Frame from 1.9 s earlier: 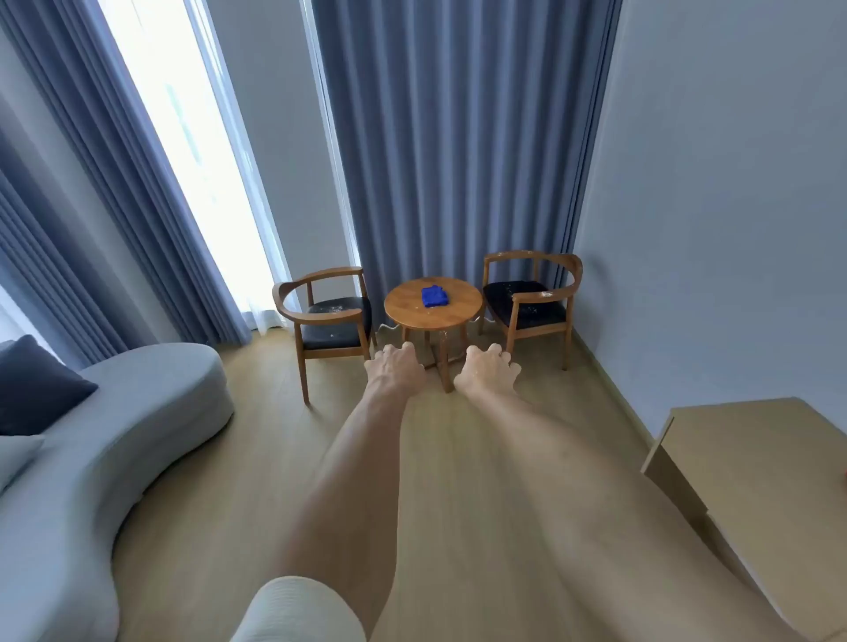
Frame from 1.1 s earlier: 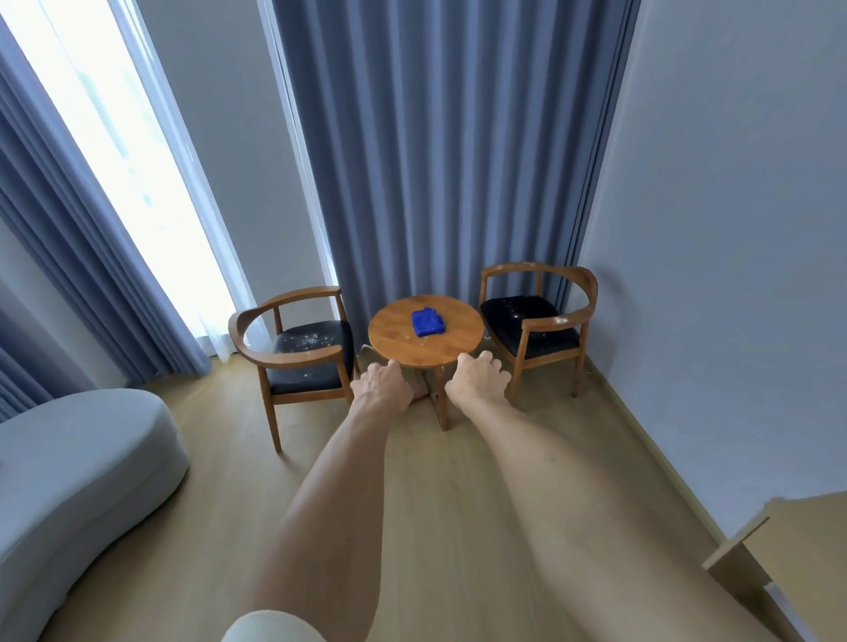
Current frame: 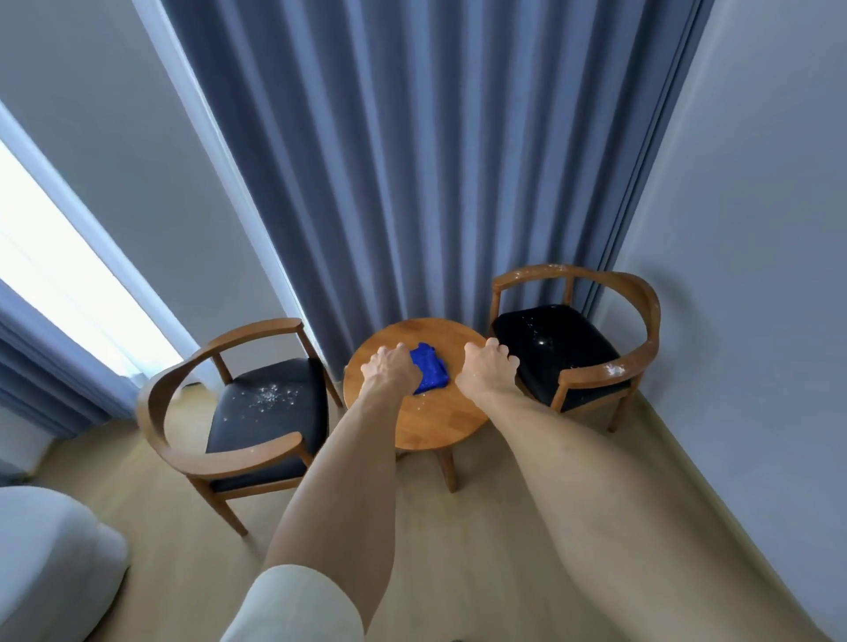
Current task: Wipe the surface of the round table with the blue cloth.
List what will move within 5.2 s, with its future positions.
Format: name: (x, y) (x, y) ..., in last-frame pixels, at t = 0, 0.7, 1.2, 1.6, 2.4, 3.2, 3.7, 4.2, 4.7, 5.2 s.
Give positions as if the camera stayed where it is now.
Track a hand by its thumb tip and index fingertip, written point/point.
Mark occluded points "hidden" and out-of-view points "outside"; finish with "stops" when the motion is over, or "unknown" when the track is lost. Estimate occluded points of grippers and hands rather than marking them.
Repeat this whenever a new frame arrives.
blue cloth: (427, 369) (427, 369) (427, 369) (420, 369) (423, 345) (437, 356) (460, 343) (484, 356) (495, 404) (483, 409)
left hand: (402, 368)/(404, 360) (415, 289)/(413, 286) (394, 308)/(392, 304) (381, 328)/(378, 326) (380, 338)/(376, 331) (396, 349)/(389, 343) (424, 333)/(417, 328) (426, 347)/(420, 337) (426, 376)/(422, 367) (414, 395)/(405, 385)
right hand: (465, 371)/(470, 358) (453, 280)/(456, 275) (425, 309)/(426, 307) (408, 336)/(416, 333) (400, 329)/(408, 323) (418, 337)/(426, 333) (441, 324)/(450, 321) (464, 337)/(474, 334) (474, 377)/(486, 375) (460, 389)/(470, 384)

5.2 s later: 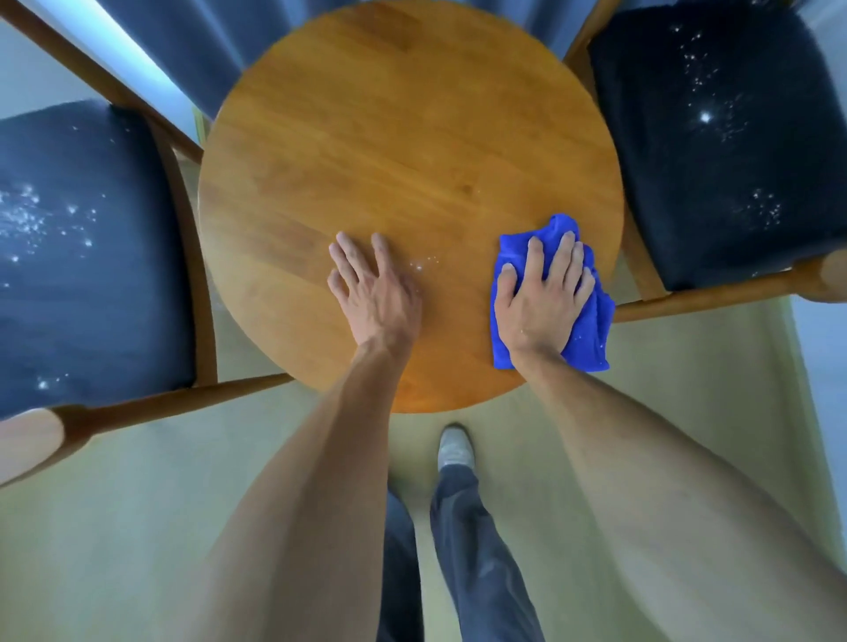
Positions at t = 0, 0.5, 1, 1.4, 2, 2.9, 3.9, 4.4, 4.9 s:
blue cloth: (549, 297) (399, 256) (441, 292) (542, 333) (358, 343) (275, 140) (486, 89) (436, 231) (436, 264)
left hand: (395, 275)/(371, 238) (242, 268)/(211, 240) (280, 262)/(252, 226) (361, 295)/(347, 243) (202, 344)/(165, 297) (159, 163)/(157, 157) (276, 92)/(254, 66) (283, 210)/(268, 175) (346, 245)/(319, 216)
right hand: (518, 265)/(543, 247) (353, 232)/(376, 209) (403, 265)/(424, 243) (514, 300)/(544, 285) (311, 345)/(313, 311) (226, 127)/(236, 103) (461, 57)/(481, 49) (399, 204)/(415, 182) (404, 238)/(416, 211)

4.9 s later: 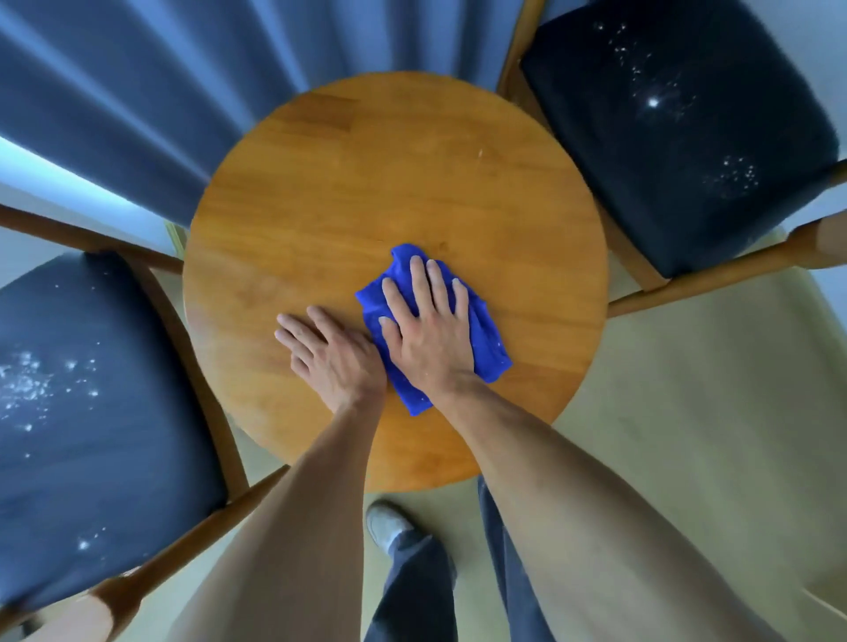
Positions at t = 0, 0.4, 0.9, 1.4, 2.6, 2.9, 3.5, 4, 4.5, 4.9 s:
blue cloth: (431, 328) (481, 158) (453, 101) (439, 94) (264, 226) (418, 263) (562, 317) (471, 406) (335, 445) (344, 427)
left hand: (340, 335)/(307, 313) (358, 235)/(312, 248) (304, 196)/(273, 188) (228, 221)/(192, 221) (169, 296)/(161, 287) (271, 351)/(240, 336) (437, 402)/(416, 357) (305, 482)/(260, 448) (317, 502)/(293, 450) (373, 442)/(342, 403)
right hand: (394, 314)/(399, 282) (448, 138)/(457, 114) (415, 76)/(428, 61) (400, 69)/(421, 47) (223, 232)/(224, 204) (380, 256)/(387, 226) (540, 305)/(547, 278) (449, 390)/(466, 362) (374, 375)/(389, 350) (426, 357)/(431, 331)

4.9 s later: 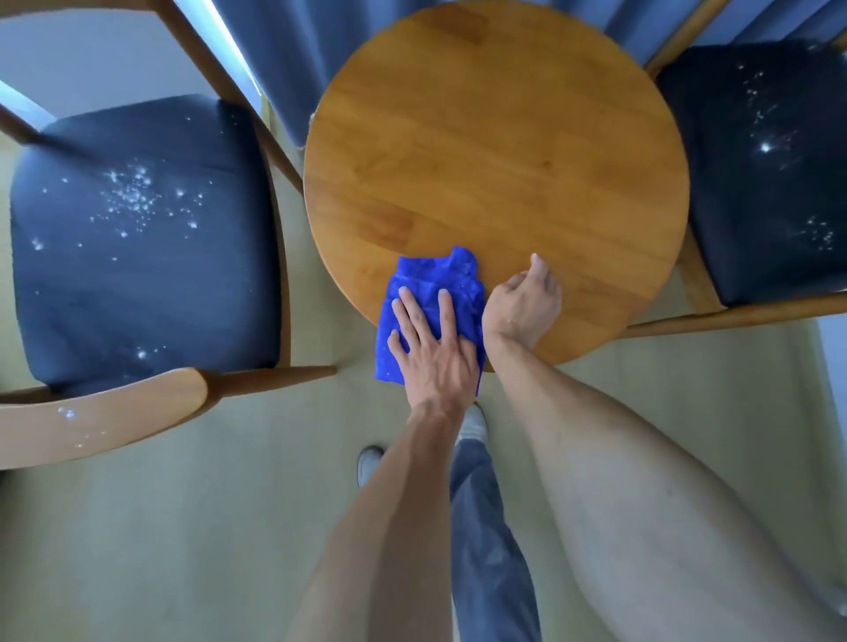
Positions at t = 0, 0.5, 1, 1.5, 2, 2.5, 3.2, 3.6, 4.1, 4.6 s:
blue cloth: (430, 319) (370, 243) (328, 128) (354, 57) (350, 69) (397, 28) (501, 5) (593, 23) (662, 73) (696, 154)
left hand: (452, 339)/(435, 298) (390, 245)/(358, 218) (341, 127)/(320, 107) (333, 51)/(316, 13) (298, 82)/(279, 95) (369, 44)/(341, 32) (465, 41)/(453, 18) (502, 59)/(487, 24) (559, 91)/(537, 62) (585, 171)/(577, 133)
right hand: (528, 280)/(534, 262) (481, 204)/(480, 188) (427, 101)/(437, 73) (405, 29)/(405, 6) (324, 41)/(339, 56) outside/(401, 3) outside outside/(622, 3) (708, 42)/(697, 68) (746, 147)/(738, 170)

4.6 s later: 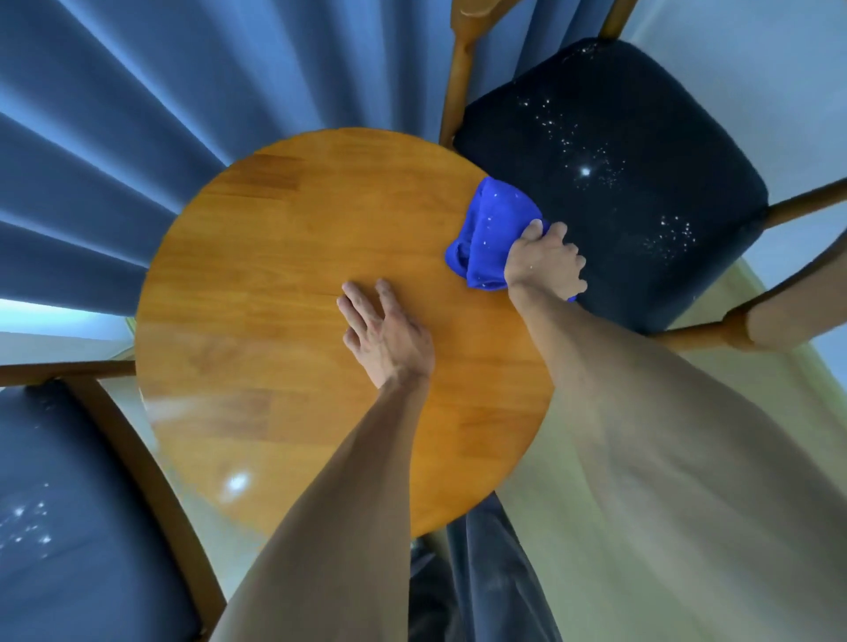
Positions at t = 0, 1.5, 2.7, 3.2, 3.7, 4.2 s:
blue cloth: (506, 240) (366, 534) (186, 426) (163, 277) (169, 274) (366, 312)
left hand: (399, 318)/(375, 282) (346, 572)/(386, 564) (162, 441)/(139, 437) (159, 279)/(115, 255) (189, 279)/(152, 250) (386, 332)/(358, 288)
right hand: (543, 224)/(554, 234) (455, 503)/(448, 513) (288, 373)/(288, 323) (277, 273)/(289, 226) unknown

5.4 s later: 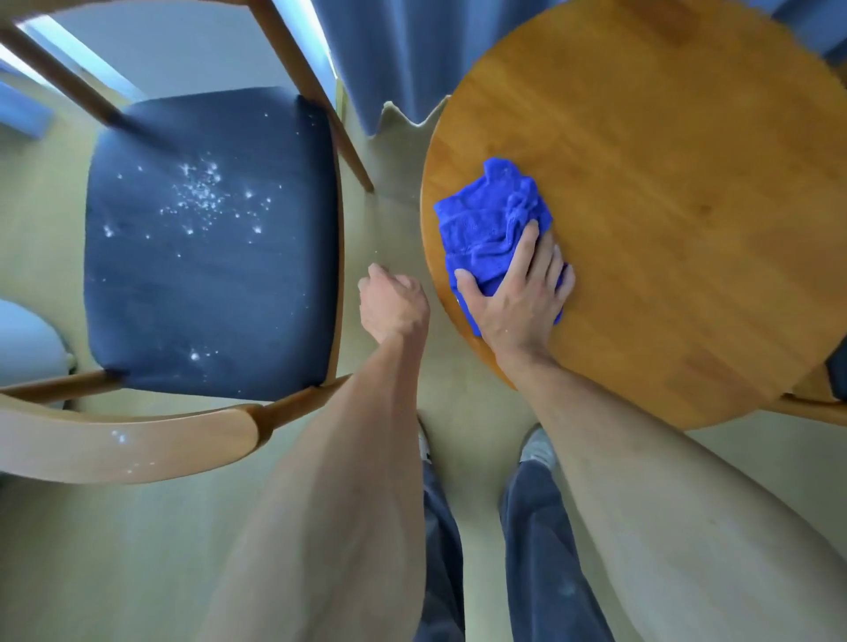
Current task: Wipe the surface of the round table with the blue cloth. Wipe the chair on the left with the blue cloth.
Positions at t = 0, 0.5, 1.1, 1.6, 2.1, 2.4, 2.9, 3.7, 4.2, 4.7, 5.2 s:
blue cloth: (496, 245) (403, 299) (148, 493) (162, 464) (31, 444) outside outside outside outside outside outside
left hand: (388, 279)/(388, 284) (370, 324)/(379, 318) (114, 529)/(131, 528) (12, 549)/(10, 542) outside outside outside outside outside outside outside
right hand: (467, 264)/(537, 231) (409, 325)/(437, 286) (174, 488)/(168, 417) (120, 502)/(136, 415) outside/(11, 387) outside outside outside outside outside outside

